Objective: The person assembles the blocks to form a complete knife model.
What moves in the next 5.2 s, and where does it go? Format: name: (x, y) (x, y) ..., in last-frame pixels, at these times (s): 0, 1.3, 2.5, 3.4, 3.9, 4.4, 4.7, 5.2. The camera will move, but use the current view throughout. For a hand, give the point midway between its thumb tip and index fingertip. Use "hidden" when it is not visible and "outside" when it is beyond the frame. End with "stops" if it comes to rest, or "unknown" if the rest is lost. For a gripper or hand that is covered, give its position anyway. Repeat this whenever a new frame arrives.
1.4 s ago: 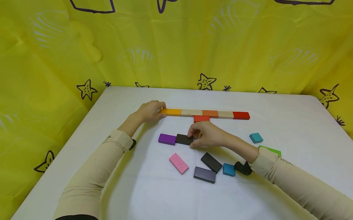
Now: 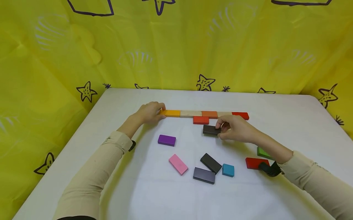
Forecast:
dark brown block: (211, 130) (217, 122) stops
black block: (211, 163) (211, 163) (211, 163) (211, 163) (211, 163) (211, 160) (211, 160) (210, 153)
right hand: (221, 133) (226, 125) (224, 126) (217, 163) (216, 166) (220, 161) (220, 161) (219, 155)

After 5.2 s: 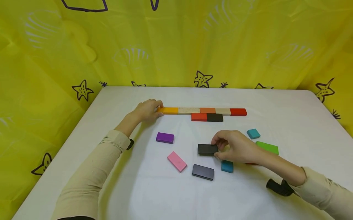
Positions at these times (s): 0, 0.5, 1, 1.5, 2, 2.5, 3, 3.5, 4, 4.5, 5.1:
black block: (208, 150) (204, 135) (201, 129) (200, 126) (199, 125) stops
right hand: (217, 152) (213, 138) (210, 131) (208, 129) (208, 127) (208, 126) (208, 126) (209, 132) (210, 149) (210, 164) (209, 177)

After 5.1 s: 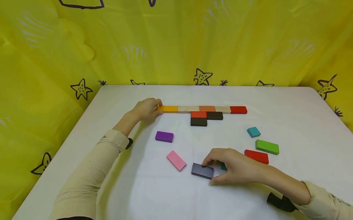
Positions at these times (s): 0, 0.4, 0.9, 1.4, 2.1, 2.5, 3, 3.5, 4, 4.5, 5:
dark gray-purple block: (202, 170) (203, 170) (204, 169) (207, 163) (217, 136) (218, 130) (217, 127) (216, 125) (215, 122) stops
right hand: (208, 176) (209, 175) (212, 171) (215, 165) (226, 139) (228, 132) (226, 128) (224, 127) (225, 126) (219, 128) (197, 144)

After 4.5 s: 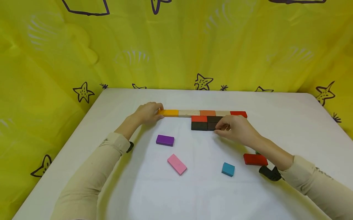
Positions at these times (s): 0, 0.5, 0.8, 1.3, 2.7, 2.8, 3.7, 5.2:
pink block: (177, 164) (177, 164) (177, 164) (177, 163) (199, 143) (200, 140) (200, 135) (198, 131)
right hand: (219, 132) (198, 147) (186, 165) (182, 169) (208, 145) (209, 143) (209, 137) (202, 134)

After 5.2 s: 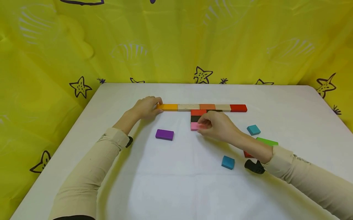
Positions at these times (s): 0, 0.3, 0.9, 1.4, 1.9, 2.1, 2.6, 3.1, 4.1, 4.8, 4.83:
bright purple block: (164, 134) (164, 134) (164, 134) (165, 134) (166, 135) (169, 135) (176, 134) (188, 136) (212, 136) (220, 133) (220, 133)
right hand: (202, 129) (192, 132) (177, 135) (174, 137) (174, 137) (177, 136) (186, 136) (197, 138) (222, 139) (229, 136) (229, 135)

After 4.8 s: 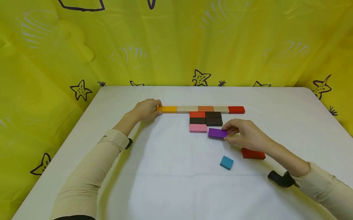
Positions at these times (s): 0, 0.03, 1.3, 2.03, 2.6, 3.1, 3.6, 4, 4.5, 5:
right hand: (227, 136) (227, 136) (224, 131) (224, 130) (238, 125) (256, 128) (271, 139) (276, 145) stops

